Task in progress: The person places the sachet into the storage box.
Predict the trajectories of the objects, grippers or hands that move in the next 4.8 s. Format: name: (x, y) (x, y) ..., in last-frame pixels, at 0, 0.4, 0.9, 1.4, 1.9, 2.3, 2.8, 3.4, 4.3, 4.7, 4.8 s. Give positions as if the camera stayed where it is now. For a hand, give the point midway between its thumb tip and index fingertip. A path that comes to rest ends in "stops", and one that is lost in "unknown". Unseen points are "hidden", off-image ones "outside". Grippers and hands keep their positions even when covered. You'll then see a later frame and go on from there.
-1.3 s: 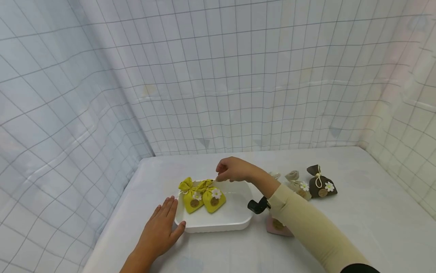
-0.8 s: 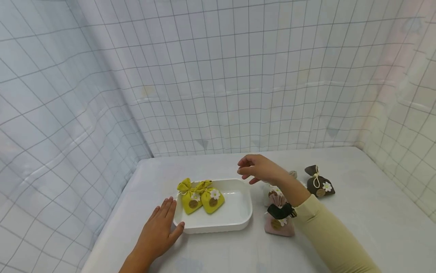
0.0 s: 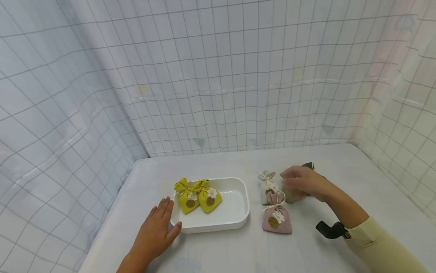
pink sachet: (277, 216) (277, 216) (277, 216) (277, 216) (277, 216) (278, 216) (278, 214) (275, 201) (254, 181) (246, 177) (244, 177)
right hand: (275, 178) (284, 195) (280, 205) (276, 210) (273, 211) (273, 213) (272, 209) (270, 196) (250, 176) (243, 174) (240, 174)

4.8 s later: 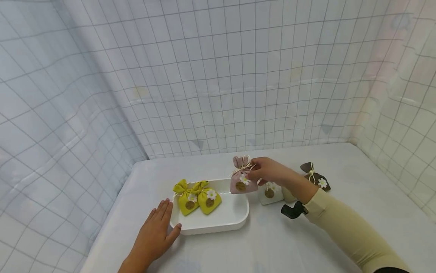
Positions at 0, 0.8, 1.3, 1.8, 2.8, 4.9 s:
pink sachet: (243, 178) (229, 181) (225, 186) (225, 191) (229, 197) (229, 198)
right hand: (239, 175) (225, 177) (220, 181) (220, 186) (224, 183) (314, 175)

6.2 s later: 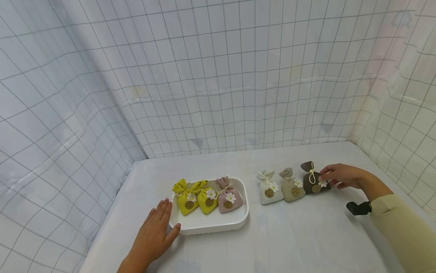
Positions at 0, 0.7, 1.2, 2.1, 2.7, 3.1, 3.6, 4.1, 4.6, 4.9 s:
dark brown sachet: (315, 181) (315, 181) (315, 181) (314, 176) (312, 172) (308, 170) (292, 169) (270, 172) (247, 178) (234, 182)
right hand: (311, 178) (310, 179) (311, 179) (309, 173) (308, 168) (304, 167) (289, 167) (268, 169) (246, 174) (233, 177)

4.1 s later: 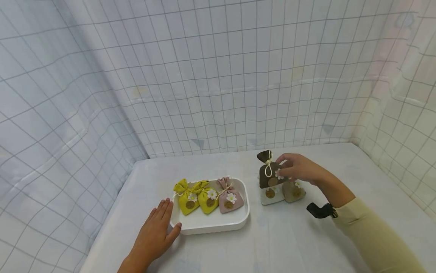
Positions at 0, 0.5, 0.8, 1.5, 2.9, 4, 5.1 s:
dark brown sachet: (270, 173) (248, 178) (235, 182) (217, 195) (198, 209) (194, 213) (194, 213)
right hand: (269, 169) (247, 174) (234, 178) (215, 190) (195, 207) (192, 212) (206, 195)

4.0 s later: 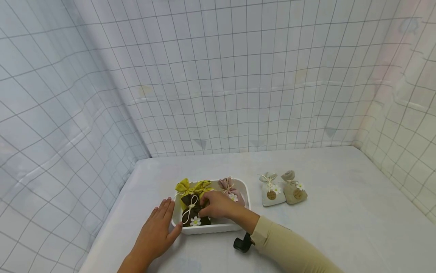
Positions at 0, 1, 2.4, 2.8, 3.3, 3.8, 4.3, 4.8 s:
right hand: (194, 212) (208, 195) (294, 176) (295, 179) (291, 184) stops

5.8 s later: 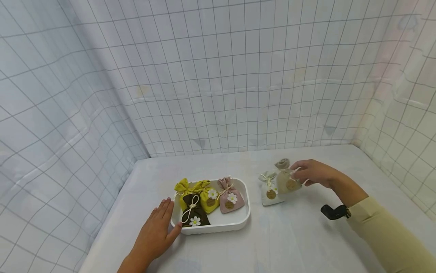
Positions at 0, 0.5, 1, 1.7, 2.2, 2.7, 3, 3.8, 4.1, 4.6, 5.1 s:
beige sachet: (287, 179) (274, 181) (258, 182) (238, 190) (226, 199) (218, 206) (216, 210) stops
right hand: (282, 173) (269, 174) (254, 175) (234, 183) (221, 191) (215, 199) (212, 203) (210, 207) (210, 207) (215, 201) (237, 188)

